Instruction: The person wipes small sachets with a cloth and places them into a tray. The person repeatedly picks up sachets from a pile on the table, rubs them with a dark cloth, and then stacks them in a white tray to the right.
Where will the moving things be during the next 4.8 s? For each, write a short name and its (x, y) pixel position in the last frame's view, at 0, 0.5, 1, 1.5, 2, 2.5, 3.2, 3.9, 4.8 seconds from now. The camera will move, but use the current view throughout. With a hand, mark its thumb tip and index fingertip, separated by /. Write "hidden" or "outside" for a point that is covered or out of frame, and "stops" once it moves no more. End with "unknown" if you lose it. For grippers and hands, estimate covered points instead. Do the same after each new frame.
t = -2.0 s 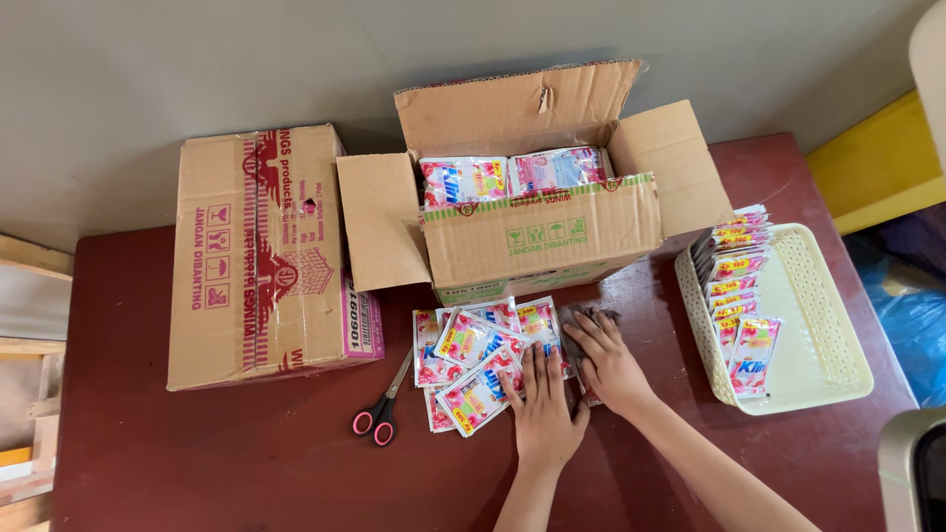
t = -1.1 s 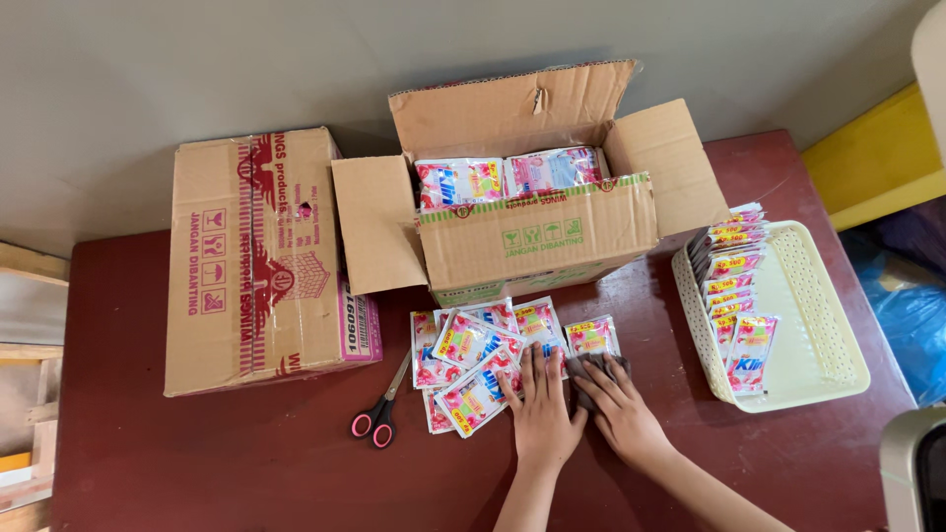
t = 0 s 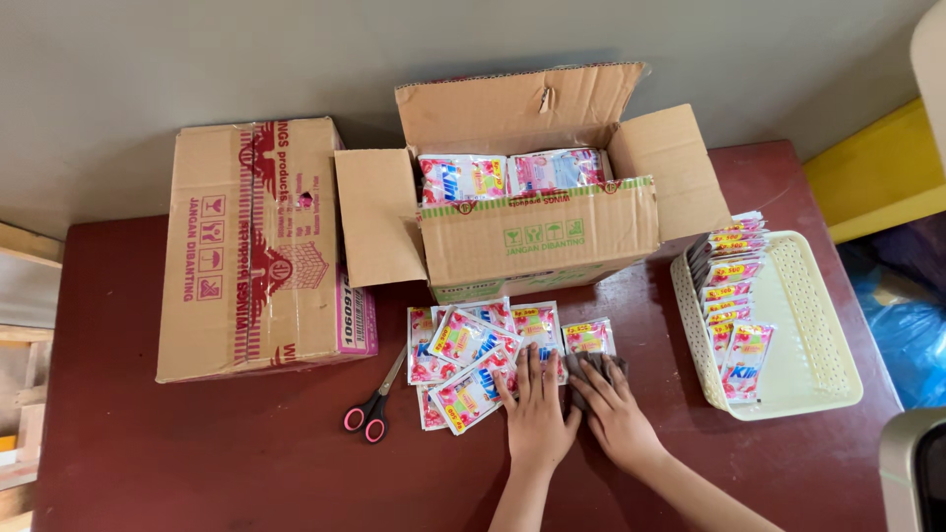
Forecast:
dark brown cloth: (591, 377) (592, 372) (589, 357) (596, 337) (633, 319) (620, 323) stops
pink Klin sachet: (593, 356) (593, 356) (593, 356) (593, 356) (593, 356) (586, 362) (739, 356) (743, 356) (746, 346)
left hand: (576, 405)/(550, 353) (579, 406)/(551, 352) (578, 404)/(549, 352) (578, 400)/(551, 352) (570, 395)/(547, 374) (563, 394)/(556, 372) (566, 397)/(560, 373) (728, 405)/(724, 378) (591, 391)/(574, 346)
right hand: (590, 412)/(574, 375) (592, 409)/(576, 372) (589, 394)/(575, 356) (592, 365)/(580, 331) (614, 369)/(614, 344) (603, 369)/(602, 349) (762, 364)/(757, 352) (759, 371)/(775, 342) (735, 355)/(767, 313)

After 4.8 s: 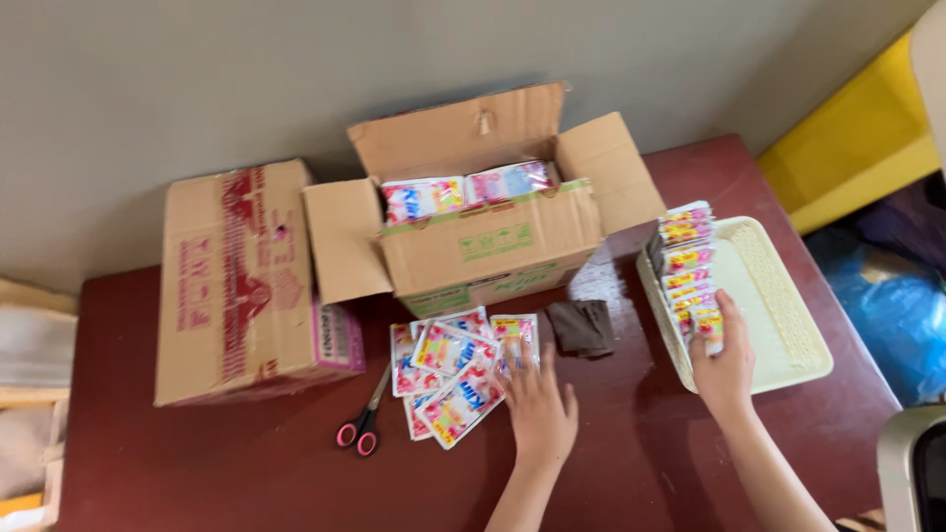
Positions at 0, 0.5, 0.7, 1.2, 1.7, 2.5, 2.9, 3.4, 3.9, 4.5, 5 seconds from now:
dark brown cloth: (581, 327) (576, 323) (576, 326) (595, 326) (597, 342) (561, 362) (555, 327) (553, 331) (555, 357) (557, 355) (548, 335)
pink Klin sachet: (460, 405) (490, 393) (525, 378) (561, 367) (557, 352) stops
left hand: (566, 386)/(545, 344) (568, 397)/(525, 359) (585, 409)/(554, 360) (559, 388)/(559, 377) (559, 391)/(552, 358) (550, 394)/(523, 354) (552, 394)/(521, 353) (551, 395)/(523, 351) (552, 396)/(527, 349) (551, 398)/(526, 352) (548, 390)/(520, 349)
right hand: (698, 337)/(719, 294) (572, 359)/(559, 332) (580, 358)/(569, 335) (603, 348)/(595, 329) (604, 365)/(594, 329) (578, 398)/(553, 372) (567, 360)/(543, 333) (564, 365)/(542, 332) (561, 397)/(542, 363) (566, 392)/(545, 360) (559, 370)/(539, 337)

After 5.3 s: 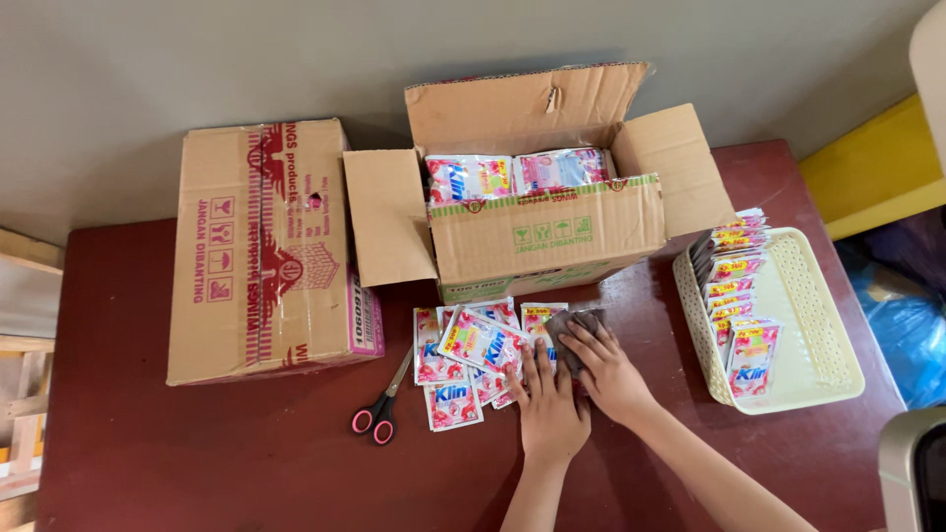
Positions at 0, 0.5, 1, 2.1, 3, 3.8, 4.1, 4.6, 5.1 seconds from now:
dark brown cloth: (576, 334) (593, 325) (613, 321) (600, 349) (613, 332) (591, 360) (588, 327) (587, 348) (649, 308)
right hand: (584, 369)/(568, 335) (596, 361)/(581, 327) (610, 353)/(596, 318) (609, 385)/(587, 357) (614, 366)/(596, 334) (597, 397)/(577, 363) (596, 359)/(576, 327) (599, 380)/(575, 350) (650, 334)/(636, 309)

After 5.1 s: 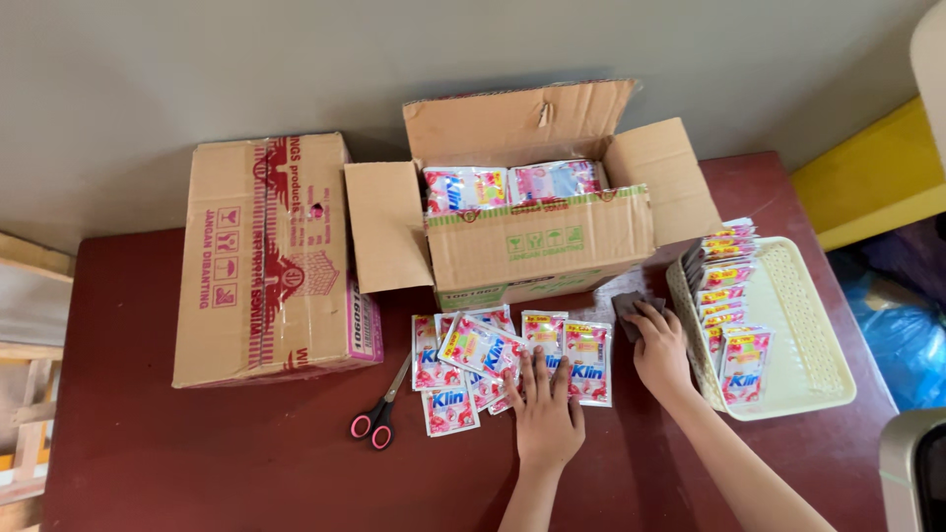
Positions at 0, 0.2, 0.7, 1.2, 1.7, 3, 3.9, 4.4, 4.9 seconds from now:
dark brown cloth: (639, 313) (644, 311) (658, 301) stops
pink Klin sachet: (587, 364) (587, 364) (604, 375) (753, 367) (719, 368) (707, 329) (714, 334) (722, 327) (729, 317)
stack of pink sachets: (721, 284) (721, 284) (721, 284) (721, 284) (721, 284) (720, 273) (721, 274) (724, 268) (728, 264)
left hand: (572, 398)/(561, 357) (581, 406)/(570, 364) (587, 407)/(575, 368) (688, 392)/(669, 341) (728, 392)/(689, 328) (712, 339)/(671, 283) (713, 333)/(684, 273) (713, 314)/(687, 268) (738, 314)/(687, 266)
right hand: (641, 340)/(627, 315) (624, 356)/(620, 327) (626, 367)/(626, 346) (781, 356)/(770, 335) (744, 374)/(761, 323) (703, 347)/(734, 299) (703, 343)/(720, 297) (704, 322)/(742, 277) (706, 318)/(749, 273)

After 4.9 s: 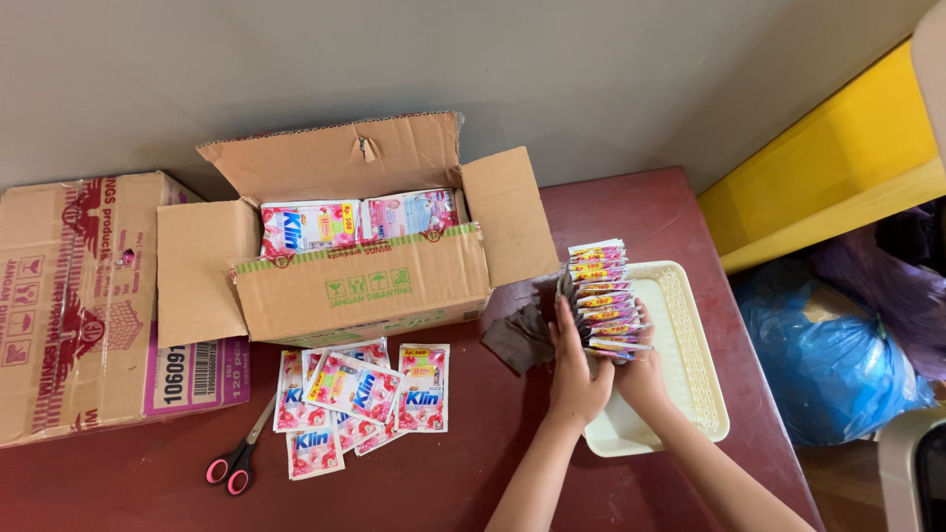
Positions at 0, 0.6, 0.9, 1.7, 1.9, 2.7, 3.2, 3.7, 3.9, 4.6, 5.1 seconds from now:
dark brown cloth: (517, 340) (517, 340) (517, 340) (517, 340) (517, 340) (517, 340) (506, 342) (436, 419) (447, 378) stops
pink Klin sachet: (612, 352) (612, 343) (618, 350) (612, 403) stops
pink Klin sachet: (423, 387) (423, 387) (423, 387) (423, 387) (423, 387) (423, 387) (427, 390) (457, 387) stops
left hand: (610, 352)/(559, 302) (611, 343)/(558, 290) (603, 321)/(562, 280) (594, 300)/(559, 268) (585, 288)/(558, 266) (531, 357)/(510, 324) (484, 439)/(445, 398) (469, 491)/(454, 440) (471, 502)/(454, 439) stops
right hand: (598, 350)/(639, 303) (606, 359)/(622, 301) (609, 368)/(604, 319) (645, 289)/(612, 282) (640, 288)/(613, 271) (548, 371)/(553, 321) (516, 372)/(505, 334) (462, 436)/(447, 405) (461, 394)/(454, 362) (457, 398)/(450, 367) (456, 398)/(447, 366)

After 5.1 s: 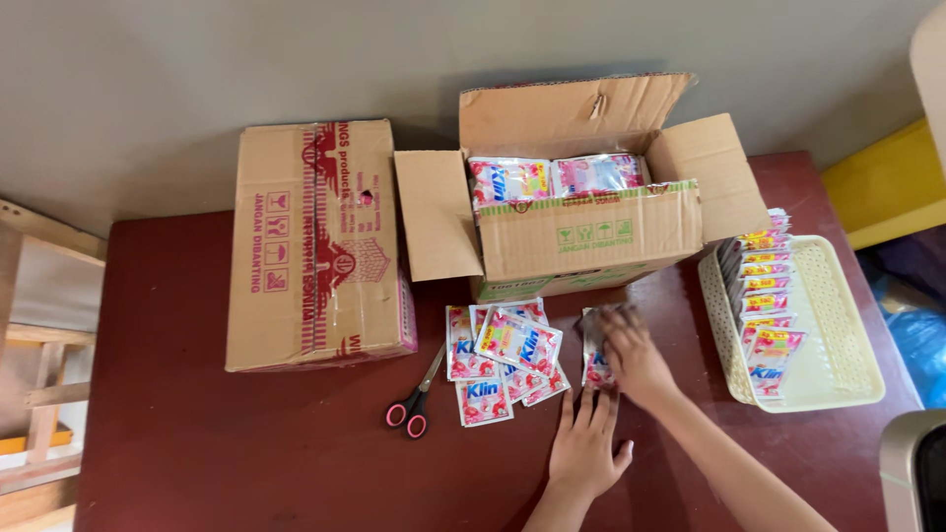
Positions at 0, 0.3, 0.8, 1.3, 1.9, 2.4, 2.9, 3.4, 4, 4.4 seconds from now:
dark brown cloth: (612, 325) (604, 337) (601, 355) (598, 362) (599, 359) (600, 360) (608, 358) (622, 343) (625, 348) (623, 318)
right hand: (609, 352)/(598, 322) (606, 358)/(597, 331) (606, 371)/(591, 346) (606, 378)/(591, 357) (605, 371)/(591, 349) (606, 379)/(591, 357) (614, 379)/(599, 354) (623, 365)/(616, 334) (625, 372)/(618, 341) (617, 334)/(614, 306)

